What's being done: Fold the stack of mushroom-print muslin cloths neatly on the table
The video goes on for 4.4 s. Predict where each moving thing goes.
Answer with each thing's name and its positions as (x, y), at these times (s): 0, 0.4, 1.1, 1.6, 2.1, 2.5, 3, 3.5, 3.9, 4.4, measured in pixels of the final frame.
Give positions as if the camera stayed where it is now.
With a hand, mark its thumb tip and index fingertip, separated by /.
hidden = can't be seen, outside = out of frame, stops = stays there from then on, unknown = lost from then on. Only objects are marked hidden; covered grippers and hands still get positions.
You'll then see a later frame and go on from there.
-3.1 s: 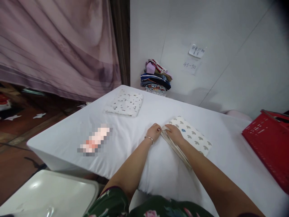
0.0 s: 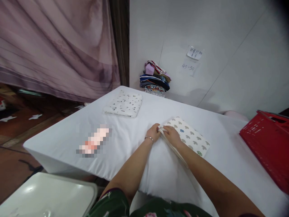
left hand: (159, 132)/(160, 126) (158, 132)/(161, 128) (157, 132)/(161, 128) (158, 131)/(160, 126) (162, 128)/(160, 127) (160, 128)/(159, 128) (169, 133)/(171, 130) (162, 128)/(161, 125) (161, 130)/(161, 127) (162, 133)/(163, 127)
right hand: (165, 131)/(161, 129) (167, 136)/(163, 127) (184, 152)/(176, 143) (168, 134)/(165, 128) (166, 134)/(163, 130) (169, 149)/(164, 138) (180, 155)/(182, 145) (205, 147)/(210, 146) (201, 140)/(203, 137) (198, 134)/(202, 132)

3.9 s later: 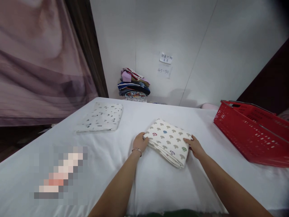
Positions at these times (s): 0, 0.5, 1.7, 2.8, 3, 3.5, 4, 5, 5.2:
folded mushroom-print cloth: (168, 140) (168, 135) stops
left hand: (146, 138)/(146, 134) (147, 140)/(148, 133) (160, 143)/(163, 142) (159, 142)/(161, 141) (159, 143)/(160, 143) (159, 144)/(161, 143) (165, 145)/(165, 145) (167, 148)/(166, 146) (166, 150)/(166, 146)
right hand: (184, 138)/(186, 134) (182, 132)/(185, 130) (191, 150)/(185, 148) (187, 155)/(182, 151) (188, 154)/(182, 151) (186, 153)/(181, 150) (181, 150)/(177, 147) stops

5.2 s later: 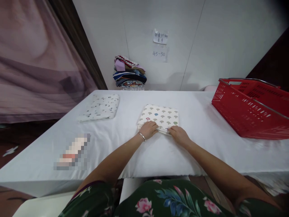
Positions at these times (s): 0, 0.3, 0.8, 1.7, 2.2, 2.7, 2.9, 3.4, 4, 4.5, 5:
left hand: (158, 131)/(158, 128) (159, 129)/(158, 128) (155, 129)/(156, 127) (146, 125)/(150, 125) (140, 126)/(145, 123) (141, 128)/(145, 125) (149, 126)/(150, 124) (152, 127)/(153, 127) (153, 122)/(151, 115) (151, 123)/(149, 117) (154, 118)/(152, 113)
right hand: (171, 131)/(168, 130) (170, 135)/(167, 131) (174, 133)/(170, 130) (178, 127)/(174, 125) (177, 133)/(172, 131) (177, 136)/(171, 131) (168, 134)/(164, 129) (164, 130)/(162, 130) (165, 134)/(161, 133) (153, 124)/(153, 118) (153, 125)/(153, 120)

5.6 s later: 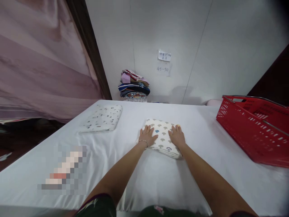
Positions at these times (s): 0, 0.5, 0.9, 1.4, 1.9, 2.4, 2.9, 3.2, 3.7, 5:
folded mushroom-print cloth: (161, 136) (161, 136) (161, 137) (159, 138) (156, 137) (155, 141) (154, 141) stops
left hand: (157, 135)/(153, 128) (158, 127)/(153, 122) (150, 130)/(144, 125) (145, 135)/(139, 133) (139, 139)/(138, 138) (139, 149)/(139, 144) (140, 151)/(140, 146) (140, 152)/(140, 146) (142, 149)/(138, 146) (138, 152)/(136, 146)
right hand: (170, 132)/(172, 127) (169, 132)/(171, 127) (175, 134)/(178, 129) (175, 141)/(176, 132) (171, 144)/(169, 141) (148, 149)/(145, 145) (144, 145)/(141, 143) (144, 144)/(143, 141) (144, 144)/(143, 141) (143, 150)/(140, 149)

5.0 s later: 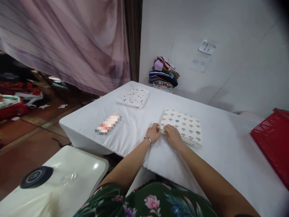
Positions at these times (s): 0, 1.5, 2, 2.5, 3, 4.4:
left hand: (161, 131)/(160, 127) (164, 131)/(168, 128) (165, 131)/(171, 130) (167, 130)/(170, 130) (165, 129)/(168, 129) (176, 129)/(176, 125)
right hand: (166, 131)/(163, 130) (190, 142)/(185, 136) (197, 142)/(192, 137) (196, 143)/(192, 137) (196, 143)/(191, 136) (191, 143)/(188, 136)

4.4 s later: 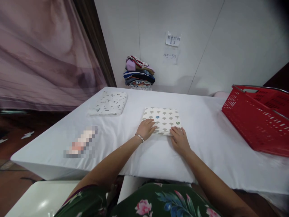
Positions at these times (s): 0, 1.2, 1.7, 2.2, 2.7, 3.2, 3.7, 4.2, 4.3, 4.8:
left hand: (156, 127)/(156, 123) (158, 127)/(155, 120) (156, 116)/(152, 111) (144, 110)/(145, 109) (146, 110)/(147, 109) (146, 110)/(147, 110) (145, 107)/(146, 107) (146, 105)/(144, 109) stops
right hand: (172, 136)/(169, 130) (164, 118)/(166, 113) stops

